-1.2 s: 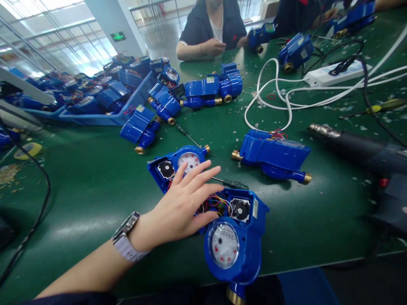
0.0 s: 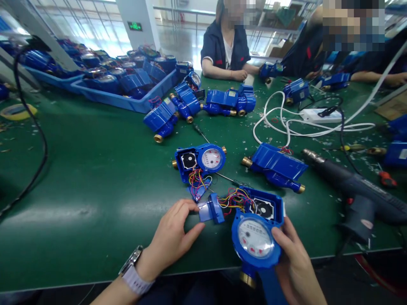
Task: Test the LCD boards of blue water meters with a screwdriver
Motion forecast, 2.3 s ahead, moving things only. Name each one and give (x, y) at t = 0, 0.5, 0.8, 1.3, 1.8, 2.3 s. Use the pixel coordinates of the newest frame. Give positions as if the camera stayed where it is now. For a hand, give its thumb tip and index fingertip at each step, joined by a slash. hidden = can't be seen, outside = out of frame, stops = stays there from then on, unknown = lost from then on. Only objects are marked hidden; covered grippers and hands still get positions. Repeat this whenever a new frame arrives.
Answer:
blue water meter with LCD board: (256, 233) (269, 246) (271, 249) (271, 253) (290, 270) (284, 261)
left hand: (200, 221)/(200, 211) (223, 220)/(219, 195) (226, 224)/(227, 212) (225, 238)/(233, 223) (251, 209)/(277, 218) (296, 226)/(285, 213)
right hand: (272, 223)/(274, 209) (286, 245)/(278, 237) (297, 255)/(280, 243) (301, 258)/(278, 241) (300, 258)/(276, 237) (302, 256)/(276, 232)

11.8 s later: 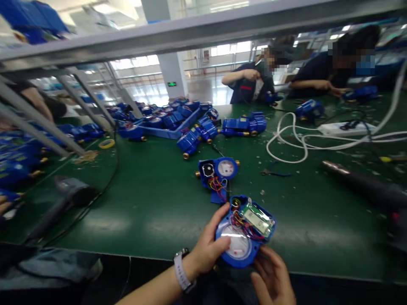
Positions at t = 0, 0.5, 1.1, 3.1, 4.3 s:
blue water meter with LCD board: (243, 233) (241, 232) (241, 233) (241, 247) (241, 236)
left hand: (233, 242)/(232, 207) (229, 235)/(229, 205) (230, 238)/(235, 217) (235, 268)/(225, 234) (242, 209)/(242, 213)
right hand: (256, 272)/(259, 251) (260, 263)/(263, 248) (268, 249)/(278, 228) (255, 248)/(268, 227) (251, 217)/(248, 215)

